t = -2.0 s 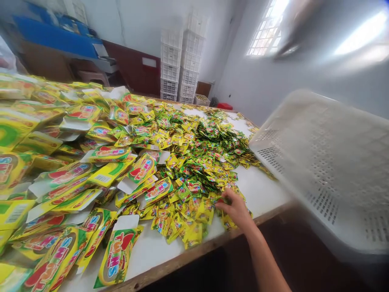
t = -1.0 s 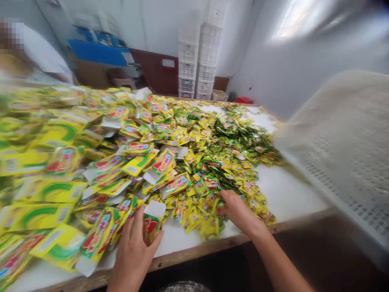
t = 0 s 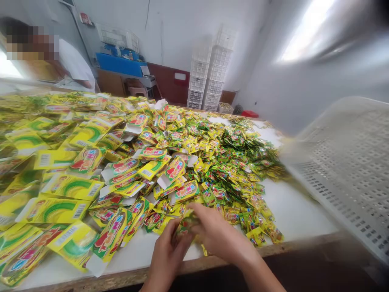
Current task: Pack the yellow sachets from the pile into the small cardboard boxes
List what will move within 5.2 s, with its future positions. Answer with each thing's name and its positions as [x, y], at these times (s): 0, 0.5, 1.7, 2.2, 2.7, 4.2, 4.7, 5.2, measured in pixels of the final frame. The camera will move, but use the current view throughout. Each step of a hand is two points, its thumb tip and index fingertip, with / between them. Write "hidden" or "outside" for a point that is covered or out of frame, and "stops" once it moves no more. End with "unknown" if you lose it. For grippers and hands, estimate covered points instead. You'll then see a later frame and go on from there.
yellow printed cardboard box: [181, 234] [184, 241] [185, 242] hidden hidden hidden hidden hidden
yellow printed cardboard box: [110, 235] [110, 235] [110, 235] [110, 235] [110, 235] [171, 234] [182, 243] [180, 244]
bunch of yellow sachets: hidden hidden hidden [220, 196] [190, 221] [189, 237] [183, 225] [179, 234]
left hand: [190, 234]/[187, 225] [180, 232]/[185, 222] [184, 244]/[194, 231] unknown
right hand: [195, 227]/[186, 215] [192, 227]/[186, 222] [206, 221]/[198, 217] [220, 194]/[218, 194] [191, 220]/[189, 211] [187, 236]/[189, 230] [192, 229]/[185, 230] [185, 239]/[187, 243]

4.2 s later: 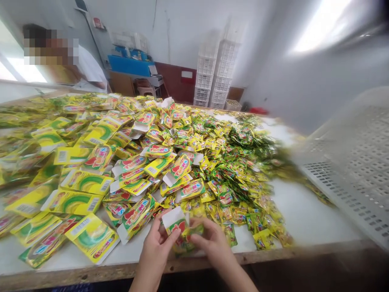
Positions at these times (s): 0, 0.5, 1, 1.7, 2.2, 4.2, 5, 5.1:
yellow printed cardboard box: [177, 230] [188, 240] [185, 241] [188, 241] [187, 237] hidden hidden hidden
yellow printed cardboard box: [137, 213] [137, 213] [137, 213] [137, 213] [137, 213] [137, 213] [188, 236] [189, 238]
bunch of yellow sachets: [194, 235] [189, 223] [185, 231] hidden hidden hidden hidden hidden
bunch of yellow sachets: hidden hidden hidden hidden hidden [201, 230] [195, 220] [196, 221]
left hand: [178, 225]/[168, 206] [194, 234]/[194, 213] [190, 238]/[192, 225] [179, 230]/[188, 221] [181, 228]/[181, 218] [129, 223]/[121, 216] [192, 230]/[187, 204] [192, 233]/[188, 208]
right hand: [193, 234]/[195, 227] [198, 227]/[191, 228] [190, 236]/[193, 240] [200, 229]/[197, 226] [190, 222]/[188, 219] [200, 234]/[202, 225] [194, 223]/[193, 217] [197, 225]/[193, 222]

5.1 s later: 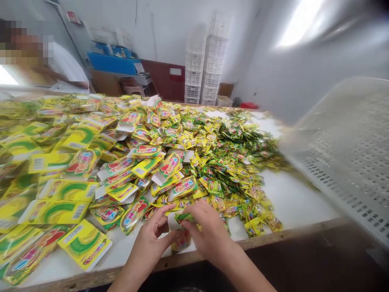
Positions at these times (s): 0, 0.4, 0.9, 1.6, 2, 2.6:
bunch of yellow sachets: [185, 217] [179, 230] [175, 230] [179, 224] [183, 234] hidden
left hand: [181, 230]/[177, 206] [183, 237]/[178, 212] [180, 238]/[175, 209] [177, 231]/[176, 212] [183, 237]/[185, 223] [177, 233]/[182, 222]
right hand: [186, 221]/[182, 219] [188, 233]/[181, 233] [183, 234]/[175, 230] [186, 227]/[176, 225] [181, 248]/[180, 234] [185, 235]/[185, 227]

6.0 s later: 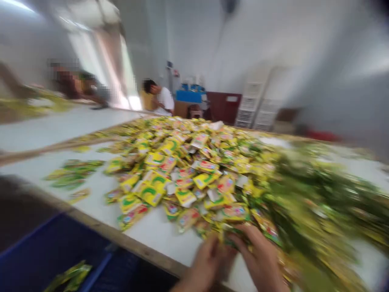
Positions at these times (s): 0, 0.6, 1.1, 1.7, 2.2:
yellow cardboard box with barcode: [220, 246] [231, 249] [228, 251] stops
left hand: [234, 249]/[236, 236] [237, 256]/[239, 244] [230, 252]/[234, 240] [222, 238]/[223, 230] [224, 240]/[225, 236]
right hand: [239, 238]/[236, 233] [238, 244]/[232, 237] [235, 249]/[231, 243] [232, 239]/[226, 232] [227, 237]/[227, 237]

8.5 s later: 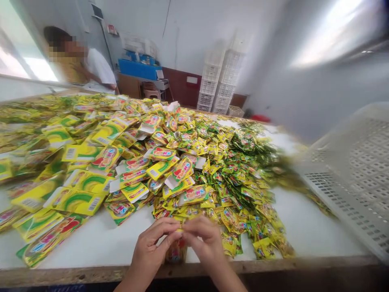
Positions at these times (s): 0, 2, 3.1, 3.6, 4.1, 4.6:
yellow printed cardboard box: [193, 195] [193, 195] [193, 195] [200, 207] [199, 224] [200, 234]
bunch of yellow sachets: hidden [232, 242] [212, 245] [210, 247] [206, 251] [222, 219]
left hand: [177, 232]/[180, 230] [210, 234]/[216, 245] [181, 242]/[187, 234] [203, 214]/[205, 203] [198, 231]/[194, 209] [205, 238]/[206, 230]
right hand: [183, 234]/[182, 229] [243, 228]/[243, 223] [215, 240]/[210, 232] unknown

